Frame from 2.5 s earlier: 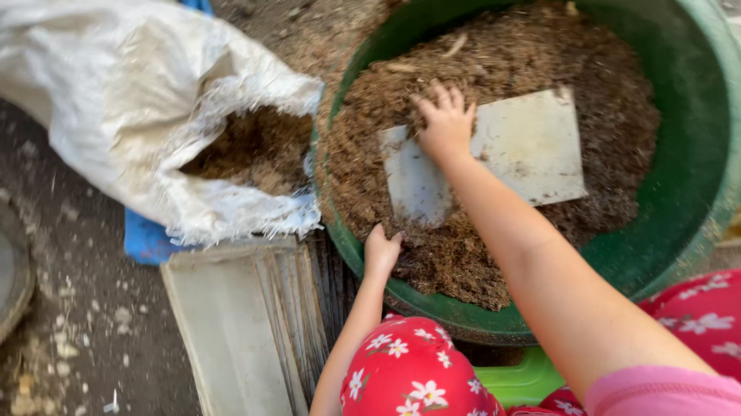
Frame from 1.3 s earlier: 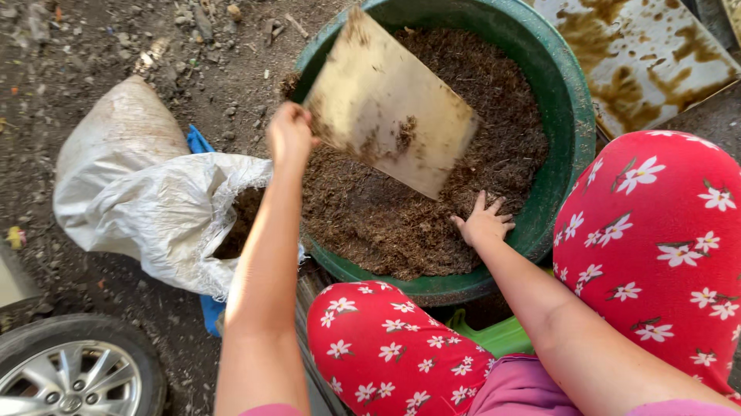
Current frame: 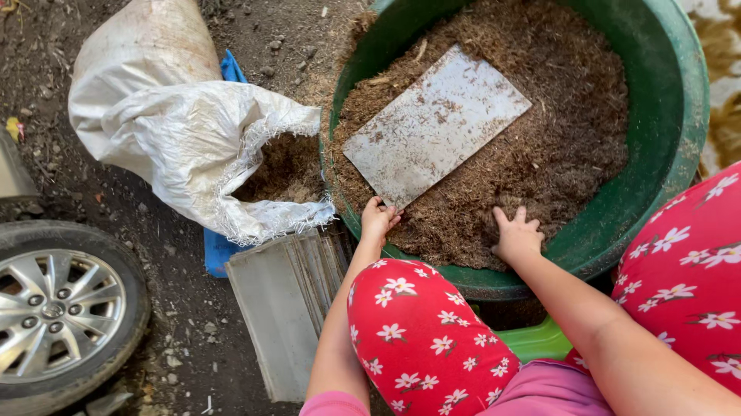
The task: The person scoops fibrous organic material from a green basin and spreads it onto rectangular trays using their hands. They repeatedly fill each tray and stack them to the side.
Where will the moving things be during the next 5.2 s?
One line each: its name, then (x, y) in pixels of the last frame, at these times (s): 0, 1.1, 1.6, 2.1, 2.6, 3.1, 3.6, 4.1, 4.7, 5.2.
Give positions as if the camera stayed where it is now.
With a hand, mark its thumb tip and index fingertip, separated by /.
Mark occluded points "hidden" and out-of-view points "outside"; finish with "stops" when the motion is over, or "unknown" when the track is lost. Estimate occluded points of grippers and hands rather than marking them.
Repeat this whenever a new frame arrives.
pale rectangular metal tray: (437, 127) (451, 141) (450, 136) (447, 133) (456, 133) (464, 132) (458, 140) (458, 145) (456, 130) (459, 130)
handful of brown fibrous material: hidden (472, 128) (462, 180) (490, 231) (422, 182) (403, 148) (454, 82) (453, 64) (420, 169) (408, 204)
left hand: (394, 202)/(386, 192) (405, 223)/(402, 231) (408, 219)/(403, 222) (404, 209)/(391, 205) (409, 210)/(404, 204) (411, 214)/(402, 203) (412, 212)/(403, 204) (411, 212)/(402, 208) (413, 202)/(406, 198) (419, 214)/(418, 210)
right hand: (494, 253)/(496, 209) (459, 150)/(452, 135) (455, 185)/(453, 158) (483, 262)/(472, 231) (422, 210)/(419, 170) (403, 174)/(395, 162) (449, 100)/(445, 82) (452, 92)/(444, 66) (419, 189)/(410, 165) (422, 210)/(409, 201)

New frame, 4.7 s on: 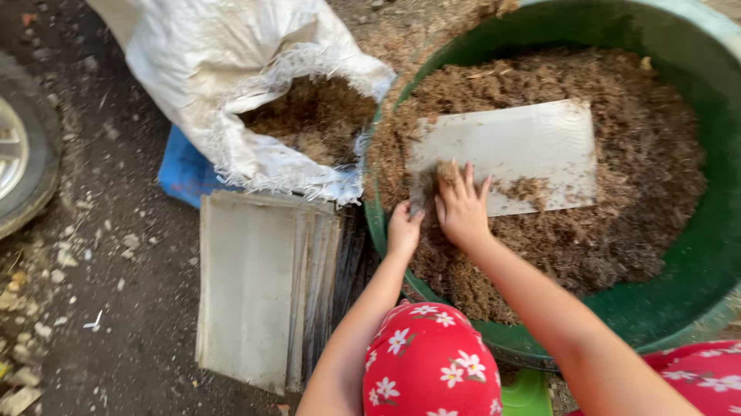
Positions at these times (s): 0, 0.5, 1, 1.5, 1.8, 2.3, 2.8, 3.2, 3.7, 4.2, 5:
pale rectangular metal tray: (504, 159) (505, 161) (503, 159) (484, 164) (491, 157) (497, 152) (501, 153) (503, 157) (494, 163) (498, 161) (492, 157)
handful of brown fibrous material: (449, 179) (421, 209) (470, 137) (608, 122) (580, 181) (462, 257) (465, 240) (445, 165) (589, 160) (412, 148) (601, 196)
left hand: (424, 208)/(417, 199) (423, 221)/(422, 216) (423, 221)/(413, 218) (413, 221)/(402, 216) (416, 213)/(415, 215) (416, 208)/(402, 200) (420, 206)/(408, 200) (413, 212)/(415, 215) (417, 219)/(407, 218) (409, 219)/(406, 230) (410, 209)/(395, 209)
right hand: (438, 199)/(442, 170) (433, 222)/(423, 206) (447, 149)/(460, 120) (582, 118)/(602, 98) (538, 182)/(570, 166) (435, 288)/(439, 255) (456, 263)/(458, 234) (417, 199)/(411, 175) (570, 160)/(594, 137) (402, 174)/(398, 144) (574, 195)/(599, 174)

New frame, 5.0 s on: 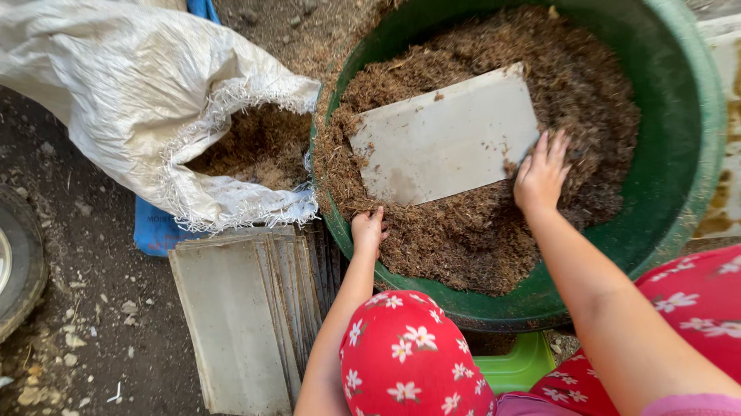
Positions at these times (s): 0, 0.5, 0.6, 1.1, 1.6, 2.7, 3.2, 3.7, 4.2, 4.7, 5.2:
pale rectangular metal tray: (446, 136) (440, 138) (438, 139) (537, 74) (538, 77) (214, 341) (231, 328) (230, 351) (224, 344) (248, 320) (252, 327)
left hand: (381, 206)/(369, 210) (371, 176)/(363, 167) (361, 164)/(353, 153) (441, 25)/(411, 5) outside (247, 372)/(243, 364) (275, 359)/(266, 358) (203, 329)/(177, 329) (199, 286)/(189, 286) (205, 283)/(221, 281) (214, 298)/(228, 297)
right hand: (528, 154)/(547, 127) (525, 136)/(520, 103) (523, 120)/(521, 80) (493, 133)/(488, 94) (499, 114)/(498, 77) (523, 111)/(518, 68) (533, 114)/(529, 77) (526, 80)/(526, 49) (272, 229)/(294, 213) (283, 265)/(332, 240) (291, 275)/(331, 251)

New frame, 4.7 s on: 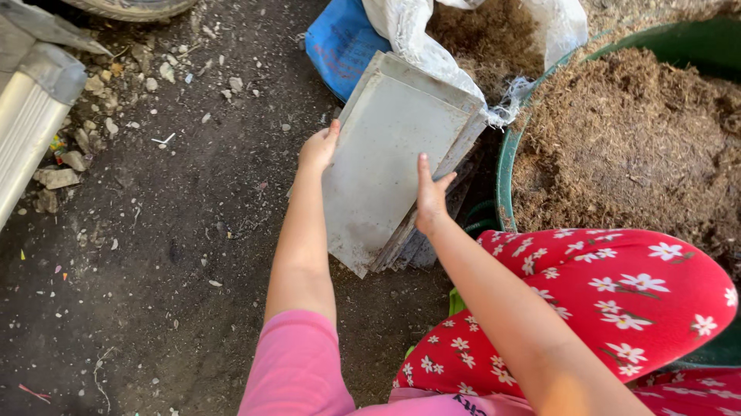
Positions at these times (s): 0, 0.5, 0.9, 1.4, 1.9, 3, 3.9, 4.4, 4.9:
pale rectangular metal tray: (388, 168) (386, 174) (380, 175) (388, 185) (421, 173) stops
left hand: (339, 119)/(338, 131) (338, 135)/(334, 147) (328, 118)/(334, 141) (328, 128)/(337, 149) (327, 85)/(302, 66) (607, 121)/(628, 88) (610, 134)/(624, 106) (635, 136)/(647, 105) (645, 119)/(650, 83)
right hand: (423, 156)/(456, 175) (415, 170)/(446, 183) (428, 182)/(441, 192) (436, 190)/(442, 198) (483, 122)/(484, 118) outside outside outside unknown

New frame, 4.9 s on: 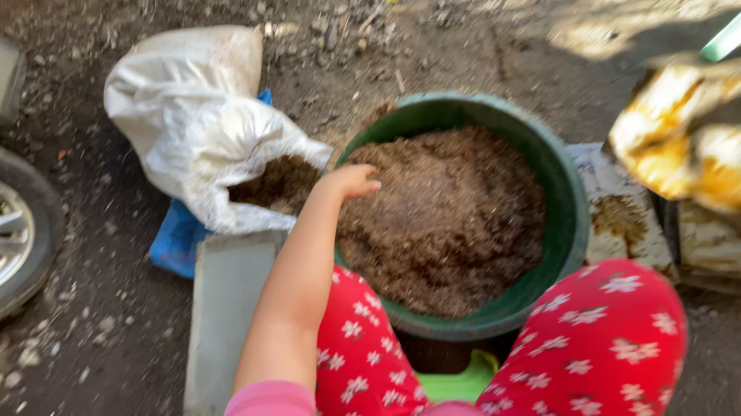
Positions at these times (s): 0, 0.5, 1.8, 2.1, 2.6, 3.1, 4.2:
brown-stained rectangular metal tray: (544, 187) (470, 160) (419, 204) (418, 202) (418, 199) (420, 201) (428, 203)
handful of brown fibrous material: hidden hidden (508, 279) (482, 300) (468, 300) (424, 254) (495, 198)
left hand: (380, 187)/(374, 168) (340, 192)/(330, 176) (357, 260)/(350, 238) (360, 255)/(355, 231) (365, 250)/(361, 226) (367, 254)/(355, 231) (389, 254)/(375, 242)

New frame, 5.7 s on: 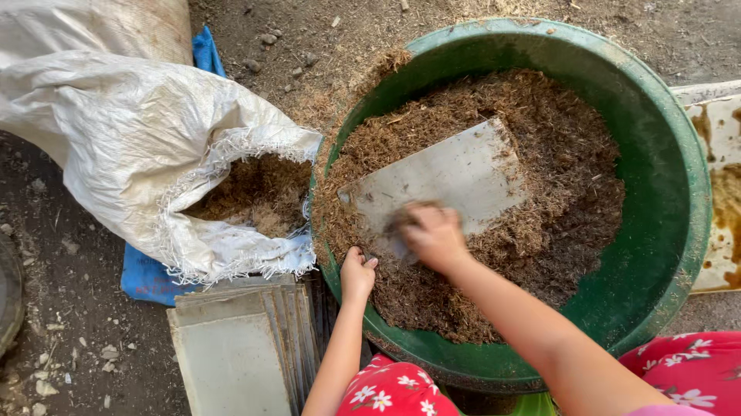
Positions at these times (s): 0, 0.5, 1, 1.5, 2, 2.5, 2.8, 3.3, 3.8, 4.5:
brown-stained rectangular metal tray: (437, 187) (434, 193) (433, 193) (443, 179) (453, 172) (469, 172) (463, 177) (458, 181) (459, 187) (442, 183)
handful of brown fibrous material: (411, 222) (498, 186) (548, 151) (502, 256) (466, 249) (388, 176) (402, 135) (470, 145) (380, 173) (413, 242)
left hand: (375, 259)/(361, 249) (373, 261)/(361, 257) (377, 257)/(363, 250) (391, 235)/(375, 226) (406, 235)/(395, 227) (418, 246)/(406, 234) (415, 253)/(405, 240) (411, 255)/(397, 246) (404, 264)/(390, 253) (381, 255)/(367, 244)
right hand: (412, 227)/(406, 221) (445, 213)/(450, 185) (515, 150)/(524, 127) (484, 271)/(515, 254) (462, 262)/(462, 235) (390, 210)/(375, 202) (391, 154)/(388, 140) (449, 167)/(451, 146) (375, 193)/(371, 170) (396, 262)/(391, 236)

